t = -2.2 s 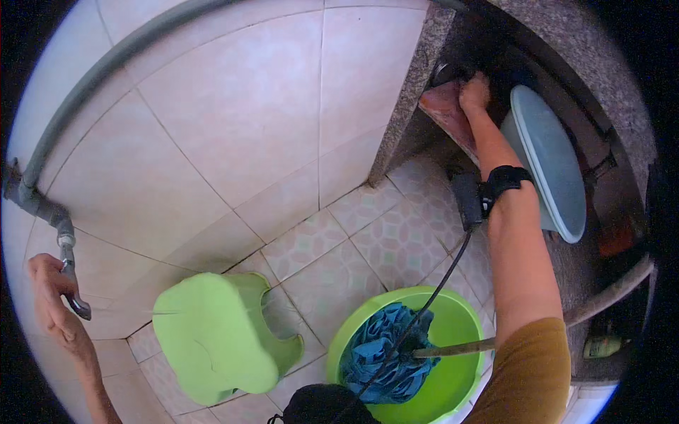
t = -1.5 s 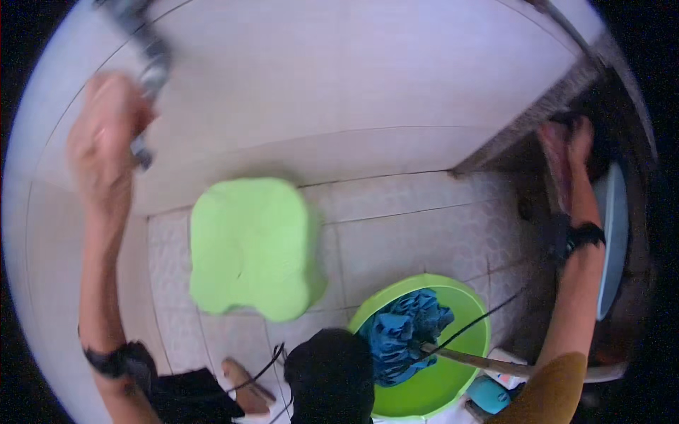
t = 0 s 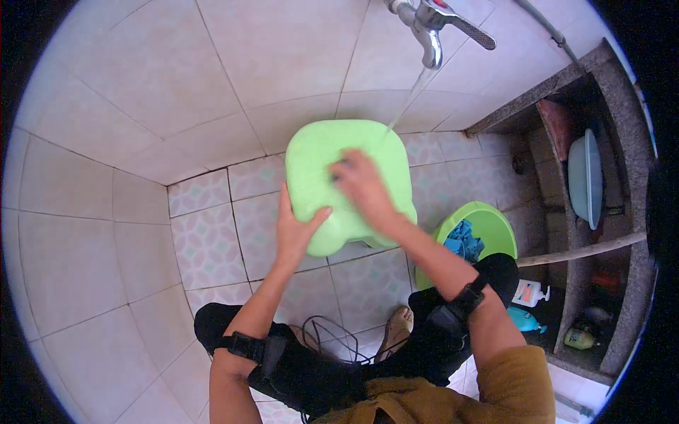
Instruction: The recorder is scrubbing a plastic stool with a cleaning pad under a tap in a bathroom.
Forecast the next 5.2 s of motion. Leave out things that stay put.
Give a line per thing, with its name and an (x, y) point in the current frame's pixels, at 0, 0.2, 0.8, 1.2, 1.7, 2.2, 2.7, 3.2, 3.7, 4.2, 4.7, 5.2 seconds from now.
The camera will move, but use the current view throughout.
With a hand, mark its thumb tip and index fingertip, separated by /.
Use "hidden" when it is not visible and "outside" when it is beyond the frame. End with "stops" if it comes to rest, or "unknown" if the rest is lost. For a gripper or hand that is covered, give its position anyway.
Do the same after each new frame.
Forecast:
green plastic stool: (348, 189) (358, 186) (365, 184) (364, 188) (357, 204) (357, 204) (357, 204) (357, 204) (357, 193) (357, 194) (368, 196) (377, 190)
dark grey scouring pad: (338, 170) (374, 113) (324, 121) (322, 130) (389, 173) (380, 178) (383, 179) (306, 218) (346, 234) (333, 251) (382, 193) (375, 141)
left hand: (328, 210)/(283, 184) (341, 206)/(297, 179) (342, 206)/(299, 179) (305, 188)/(303, 177) (275, 223)/(264, 224) (340, 354)/(342, 341) (311, 396)/(279, 397) outside (302, 210)/(303, 202) (301, 207)/(315, 201) (344, 207)/(326, 178) (361, 220)/(355, 190)
right hand: (340, 182)/(336, 168) (367, 118)/(370, 108) (321, 135)/(319, 125) (324, 137)/(323, 124) (383, 182)/(384, 163) (377, 187)/(382, 164) (379, 187)/(383, 164) (317, 224)/(308, 205) (354, 246)/(345, 231) (342, 265)/(330, 255) (389, 203)/(384, 190) (380, 145)/(378, 134)

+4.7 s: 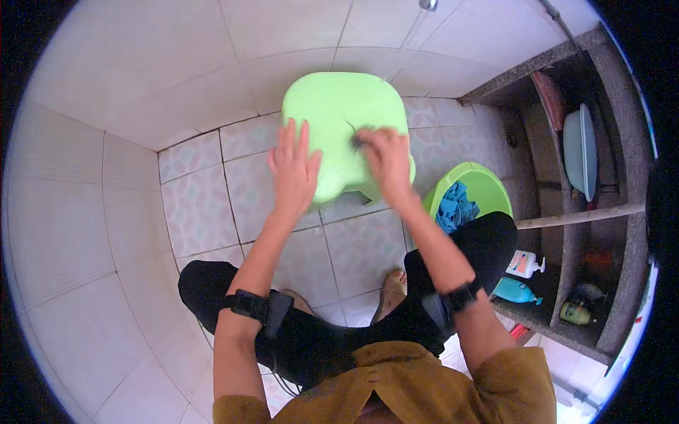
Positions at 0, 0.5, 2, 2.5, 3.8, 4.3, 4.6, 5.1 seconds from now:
green plastic stool: (346, 136) (356, 132) (344, 167) (368, 158) (398, 141) (394, 138) (396, 135) hidden
dark grey scouring pad: (360, 140) (353, 89) (335, 195) (335, 109) (344, 139) (340, 140) (334, 139) (352, 159)
left hand: (320, 152)/(301, 123) (338, 169)/(332, 137) (316, 153)/(305, 124) (329, 161)/(321, 127) (339, 162)/(332, 129) stops
right hand: (367, 150)/(362, 136) (358, 93)/(356, 82) (330, 196)/(343, 183) (336, 111)/(332, 104) (345, 143)/(343, 137) (340, 141)/(337, 138) (336, 143)/(335, 139) (352, 159)/(351, 153)

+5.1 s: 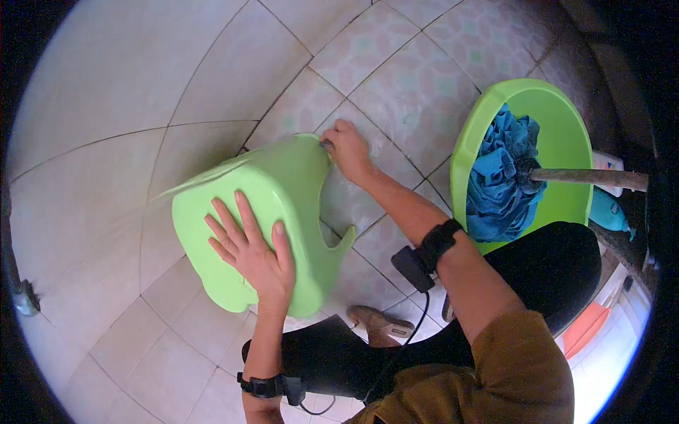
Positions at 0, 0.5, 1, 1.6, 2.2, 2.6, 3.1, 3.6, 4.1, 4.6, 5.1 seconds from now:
green plastic stool: hidden hidden hidden hidden hidden (283, 217) (271, 221) (263, 227) (254, 232) hidden hidden
dark grey scouring pad: (327, 145) (299, 132) (320, 161) (330, 158) (336, 151) (323, 136) (285, 133) (293, 131) (310, 137) (332, 159) (330, 164)
right hand: (327, 145)/(322, 140) (305, 134)/(299, 128) (320, 166)/(319, 160) (328, 167)/(327, 157) (332, 154)/(337, 147) (322, 137)/(321, 128) (288, 134)/(285, 127) (293, 135)/(290, 133) (311, 138)/(308, 136) (332, 164)/(331, 159) (334, 166)/(331, 163)

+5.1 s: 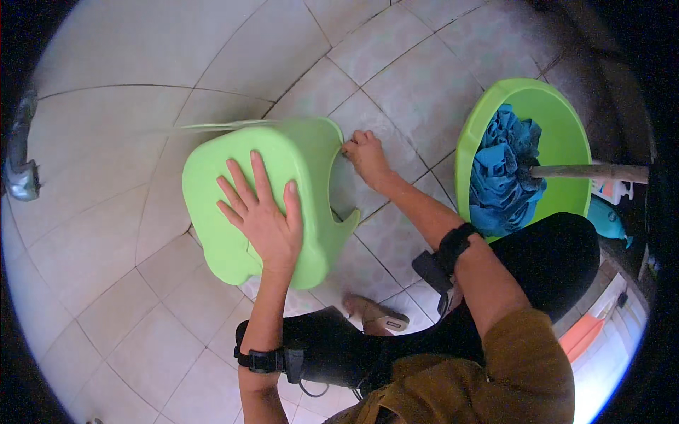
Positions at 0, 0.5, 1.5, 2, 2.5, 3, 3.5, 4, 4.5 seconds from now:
green plastic stool: hidden hidden (278, 207) (262, 211) (265, 210) (263, 211) (261, 212) (268, 206) (269, 212)
dark grey scouring pad: (346, 149) (344, 153) (299, 136) (276, 139) (273, 142) (294, 172) (317, 180) (335, 166) (319, 159)
right hand: (349, 151)/(347, 148) (350, 154)/(348, 146) (299, 139)/(302, 130) (273, 144)/(275, 134) (273, 148)/(271, 137) (291, 180)/(286, 166) (312, 186)/(320, 176) (329, 173)/(330, 160) (311, 166)/(311, 157)

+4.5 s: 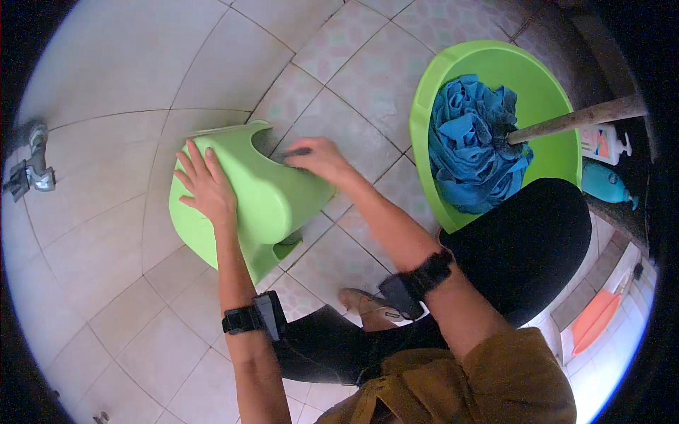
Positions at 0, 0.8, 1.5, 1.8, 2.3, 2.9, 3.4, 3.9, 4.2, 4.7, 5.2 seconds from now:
green plastic stool: (253, 206) (259, 215) (251, 204) (254, 199) (256, 199) (255, 196) (253, 209) (246, 210) (240, 219) (237, 222) (241, 215)
dark grey scouring pad: (295, 155) (325, 162) (271, 137) (281, 121) (294, 123) (302, 133) (299, 135) (282, 144) (312, 142) (315, 142) (315, 131)
right hand: (287, 161)/(289, 154) (321, 160)/(330, 157) (268, 137)/(271, 128) (273, 122)/(272, 118) (284, 126)/(283, 120) (299, 138)/(305, 125) (294, 144)/(297, 133) (278, 148)/(279, 143) (311, 145)/(308, 138) (316, 145)/(310, 139) (318, 134)/(313, 125)

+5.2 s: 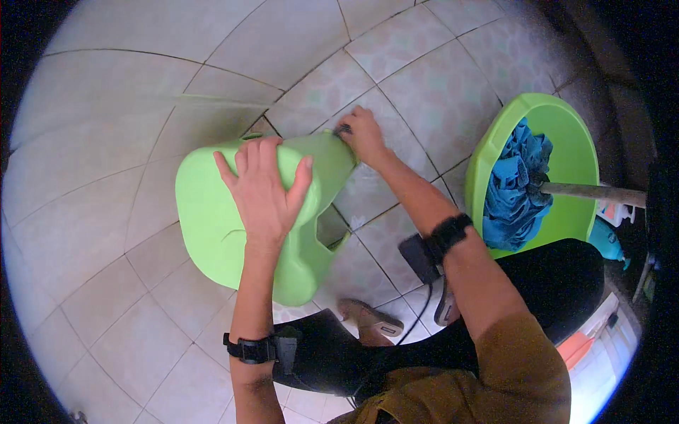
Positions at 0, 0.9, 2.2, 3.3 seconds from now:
green plastic stool: (263, 216) (266, 215) (269, 196) (274, 206)
left hand: (307, 160)/(277, 144) (301, 157)/(276, 141) (256, 115)/(227, 122) (254, 132)/(229, 139)
right hand: (343, 134)/(341, 124) (335, 128)/(332, 120) (338, 135)/(338, 125) (334, 146)/(329, 136)

